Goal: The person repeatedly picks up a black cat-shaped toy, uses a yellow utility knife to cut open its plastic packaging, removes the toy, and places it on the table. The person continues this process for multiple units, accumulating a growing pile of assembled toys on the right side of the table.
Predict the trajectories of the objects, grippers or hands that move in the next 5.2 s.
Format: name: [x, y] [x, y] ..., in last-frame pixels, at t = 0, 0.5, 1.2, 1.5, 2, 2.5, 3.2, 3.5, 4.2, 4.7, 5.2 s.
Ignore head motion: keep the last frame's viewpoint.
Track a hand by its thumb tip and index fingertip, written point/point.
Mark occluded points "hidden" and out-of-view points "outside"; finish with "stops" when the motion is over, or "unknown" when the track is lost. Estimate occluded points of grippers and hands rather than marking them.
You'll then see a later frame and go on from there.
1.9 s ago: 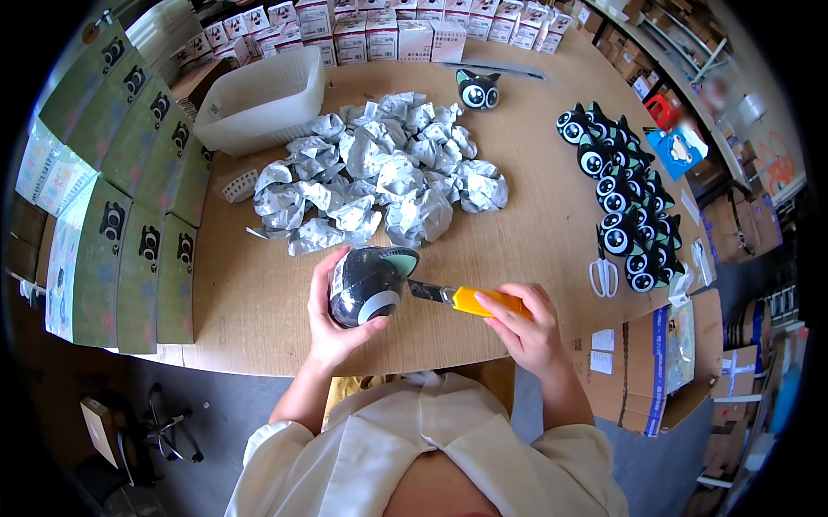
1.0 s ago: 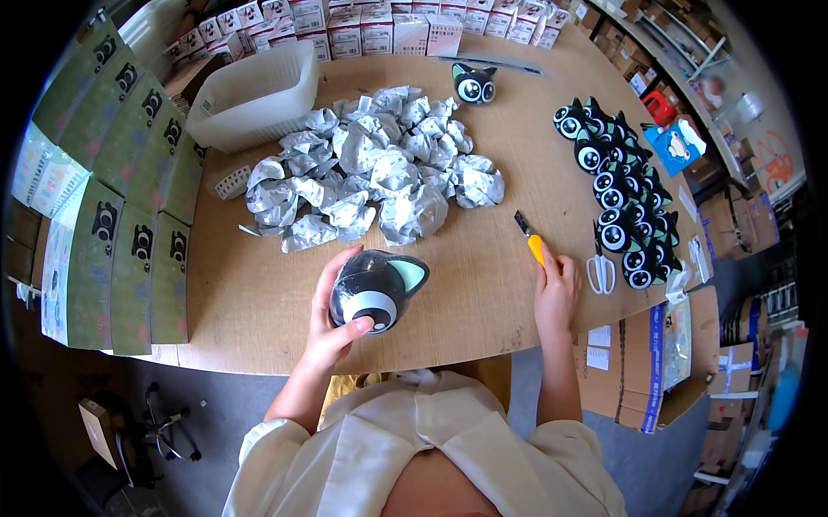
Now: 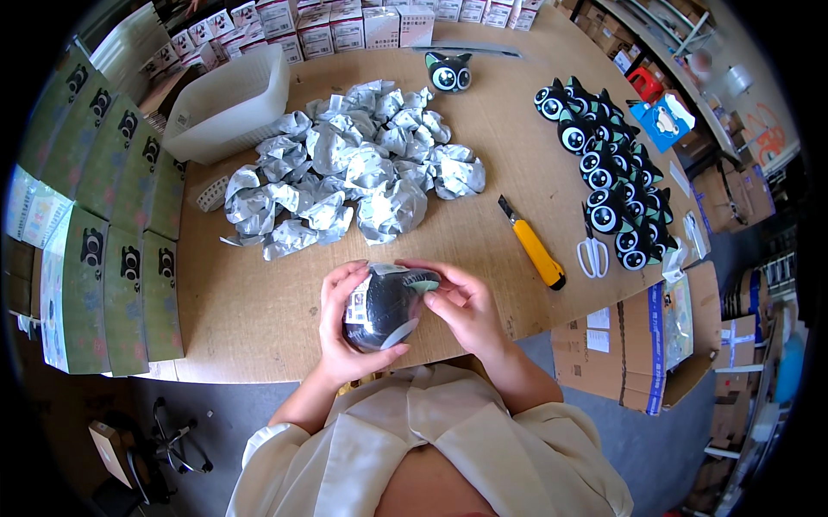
black cat toy shell with ears: [384, 293] [401, 318] [396, 287] [393, 291] [395, 282] [394, 285] [373, 280] [384, 280] [429, 284] [457, 275] [470, 271]
black cat toy face half: [386, 328] [400, 343] [389, 323] [390, 322] [383, 311] [371, 302] hidden hidden [426, 271] [460, 261] [485, 280]
clear plastic wrapper with label: [370, 301] [396, 316] [392, 287] [390, 285] [408, 295] [408, 292] [396, 276] [403, 300] [507, 290] [675, 311] hidden
left hand: [406, 344]/[365, 272] [413, 361]/[404, 285] [409, 318]/[390, 306] [412, 328]/[369, 283] [385, 330]/[374, 263] [372, 312]/[379, 271] [358, 316]/[353, 247] [363, 320]/[375, 254] [374, 263]/[437, 253] [415, 253]/[461, 242] [442, 275]/[465, 252]
right hand: [424, 296]/[409, 264] [425, 294]/[422, 274] [427, 288]/[417, 260] [439, 287]/[421, 264] [449, 269]/[434, 256] [413, 303]/[424, 274] [400, 307]/[418, 255] [388, 326]/[407, 264] [521, 295]/[534, 273] [672, 298]/[700, 314] [570, 305]/[598, 254]

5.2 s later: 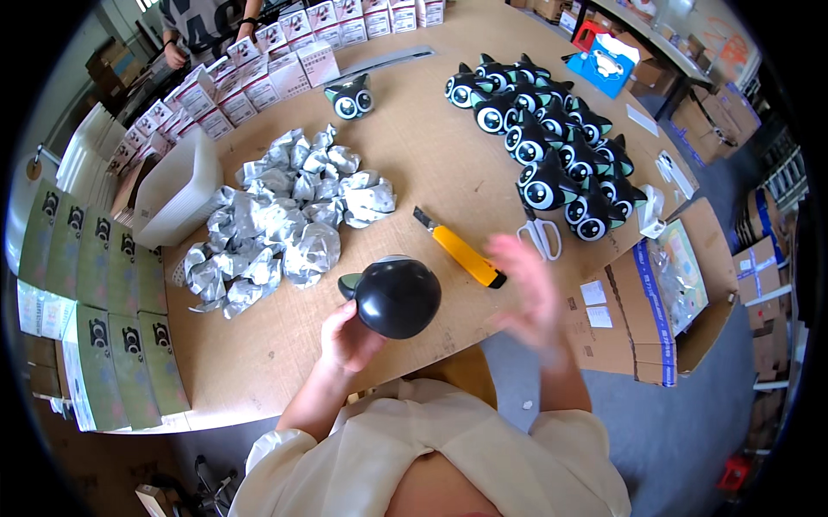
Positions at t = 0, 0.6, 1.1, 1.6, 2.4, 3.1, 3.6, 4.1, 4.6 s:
black cat toy shell with ears: [382, 295] [317, 339] [305, 354] [296, 347] [302, 336] [290, 331] [290, 327] [283, 327] [279, 320]
black cat toy face half: [405, 299] [353, 339] [342, 354] [345, 338] [373, 282] [373, 282] [373, 282] [377, 280] [262, 331]
crumpled silver packet: hidden hidden hidden [313, 344] [314, 330] [277, 251] [314, 205] stops
left hand: [347, 306]/[378, 277] [362, 371]/[331, 317] [350, 383]/[318, 331] [331, 367]/[295, 311] [280, 333]/[306, 301] [267, 326]/[294, 301] [277, 326]/[291, 302] [258, 325]/[279, 295] [283, 333]/[271, 294]
right hand: [498, 306]/[520, 241] [349, 370]/[334, 311] [335, 383]/[321, 327] [334, 378]/[319, 309] [317, 368]/[294, 294] [306, 267]/[302, 203] [325, 214]/[307, 177] [388, 295]/[375, 255] [294, 348]/[266, 305]

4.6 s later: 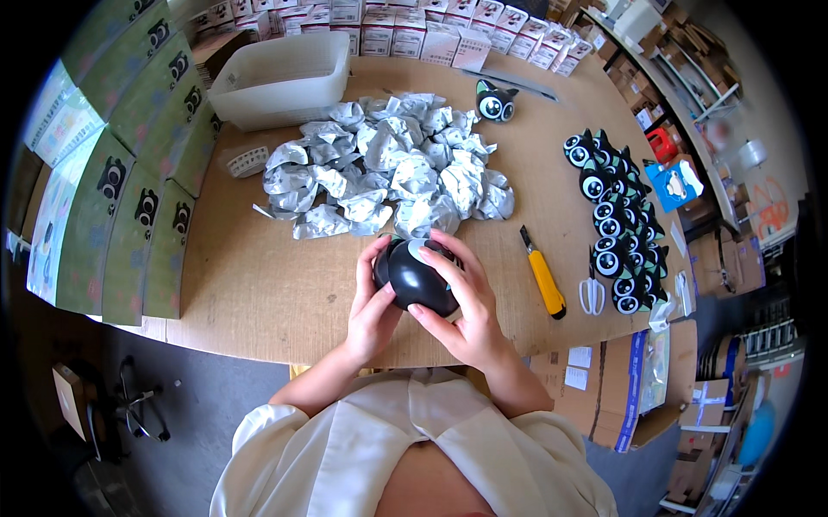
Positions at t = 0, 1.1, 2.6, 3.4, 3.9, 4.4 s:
yellow utility knife: [543, 275] [543, 275] [543, 275] [543, 275] [494, 308] [478, 317]
black cat toy shell with ears: [395, 269] [412, 280] hidden [568, 157] stops
black cat toy face half: [424, 278] [439, 287] hidden [557, 155] stops
black cat toy shell with ears: [495, 97] [495, 97] [492, 95] [415, 272] [376, 280] [380, 309]
black cat toy face half: [495, 109] [495, 109] [492, 110] [408, 294] [370, 310] [374, 342]
clear plastic wrapper with label: [495, 102] [495, 102] [493, 99] [402, 280] [364, 291] [367, 317]
left hand: [393, 285]/[385, 238] [421, 313]/[400, 248] [356, 240]/[348, 216] [420, 330]/[386, 243] [379, 338]/[355, 252] [375, 370]/[368, 281]
right hand: [417, 306]/[427, 253] [450, 322]/[456, 252] [502, 126]/[502, 81] [482, 293]/[496, 258] [507, 320]/[510, 297] [503, 325]/[492, 311]

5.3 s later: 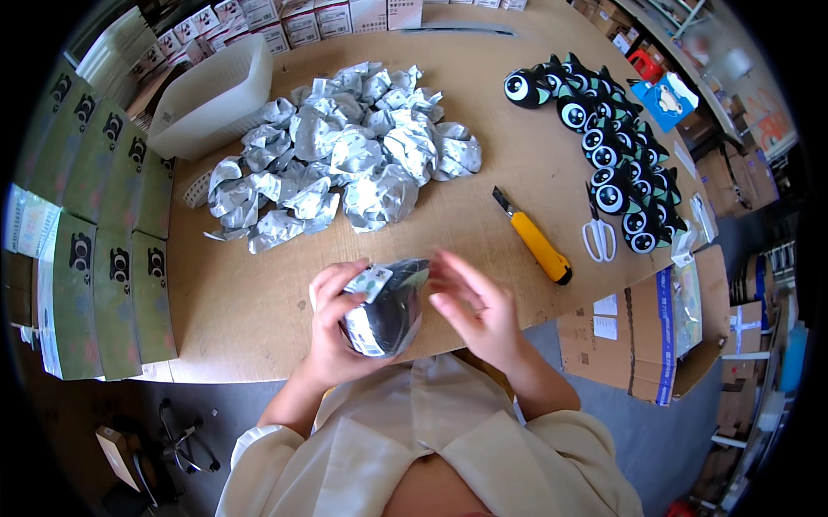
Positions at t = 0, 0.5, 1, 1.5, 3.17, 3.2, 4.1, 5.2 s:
black cat toy face half: [384, 336] [395, 333] [385, 326] [391, 334] [352, 289] [353, 289] [355, 304] [358, 313]
clear plastic wrapper with label: [375, 304] [384, 304] [377, 298] [374, 309] [377, 294] [380, 294] [389, 298] [394, 301]
left hand: [404, 341]/[359, 295] [393, 335]/[398, 324] [400, 323]/[370, 297] [406, 354]/[368, 284] [337, 310]/[369, 273] [339, 311]/[368, 272] [395, 351]/[348, 265] [396, 358]/[349, 273]
right hand: [439, 294]/[442, 250] [425, 285]/[412, 259] [417, 278]/[416, 250] [422, 285]/[412, 252] [400, 299]/[405, 240] [395, 302]/[399, 243] [428, 294]/[411, 265] [430, 298]/[416, 275]

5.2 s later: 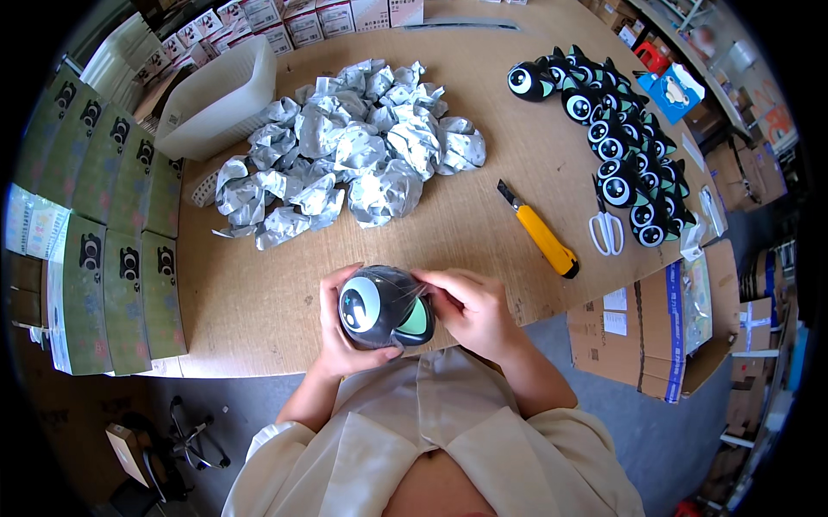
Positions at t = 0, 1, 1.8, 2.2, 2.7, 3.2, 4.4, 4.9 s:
black cat toy shell with ears: [396, 309] [412, 304] [397, 311] [395, 298] [397, 291] [422, 265] [527, 234] [362, 185]
black cat toy face half: [362, 306] [380, 298] [379, 319] [377, 306] [397, 269] [432, 242] [518, 261] [381, 193]
clear plastic wrapper with label: [399, 295] [417, 271] [404, 294] [404, 283] [458, 263] [704, 282] hidden hidden
left hand: [400, 352]/[354, 267] [384, 328]/[375, 246] [414, 350]/[377, 259] [419, 337]/[381, 255] [362, 304]/[389, 264] [379, 239]/[426, 235] [474, 247]/[489, 235] [372, 212]/[342, 159]
right hand: [435, 292]/[419, 269] [457, 263]/[448, 264] [435, 285]/[441, 264] [417, 301]/[443, 301] [478, 251]/[483, 249] [718, 300]/[722, 299] [519, 273]/[536, 212] [370, 245]/[382, 148]

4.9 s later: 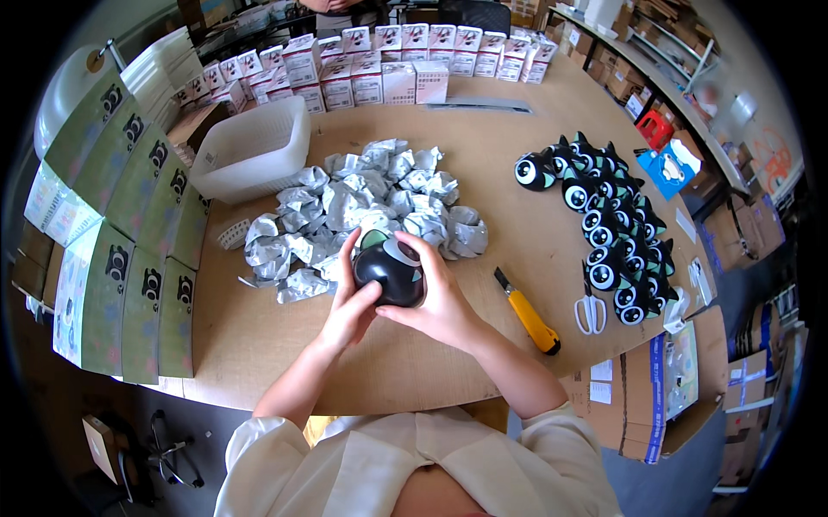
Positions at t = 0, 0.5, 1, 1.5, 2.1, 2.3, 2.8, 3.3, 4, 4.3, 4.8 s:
black cat toy shell with ears: [380, 265] [378, 286] [389, 288] [386, 283] [390, 289] [403, 300] [396, 297] [392, 288] [410, 306] [408, 312] [398, 292]
black cat toy face half: [396, 275] [405, 286] [445, 268] [493, 299] [465, 362] [454, 358] [454, 358] [454, 358] [454, 358] [454, 358] [465, 359]
crumpled silver packet: hidden hidden [390, 286] [384, 280] [389, 286] [404, 297] [427, 201] [418, 216] stops
small crumpled silver wad: hidden hidden [390, 258] [436, 298] [429, 267] stops
small printed card: hidden hidden [392, 312] [369, 292] [371, 299] [391, 311] [384, 303] [383, 298] [430, 295] [403, 302] [392, 286]
left hand: [387, 290]/[364, 236] [406, 317]/[378, 260] [363, 281]/[378, 257] [340, 272]/[397, 261] [344, 284]/[400, 262] [375, 316]/[397, 263] [369, 296]/[406, 267] [371, 297]/[385, 256] [360, 280]/[408, 269] [361, 284]/[410, 272] [358, 287]/[381, 251]
right hand: [382, 316]/[401, 237] [387, 318]/[403, 255] [427, 303]/[447, 236] [469, 316]/[508, 275] [462, 386]/[460, 349] [440, 351]/[445, 312] [463, 217]/[472, 216] [456, 363]/[448, 302] [449, 333]/[439, 319] [437, 336]/[421, 325] [471, 387]/[463, 339]

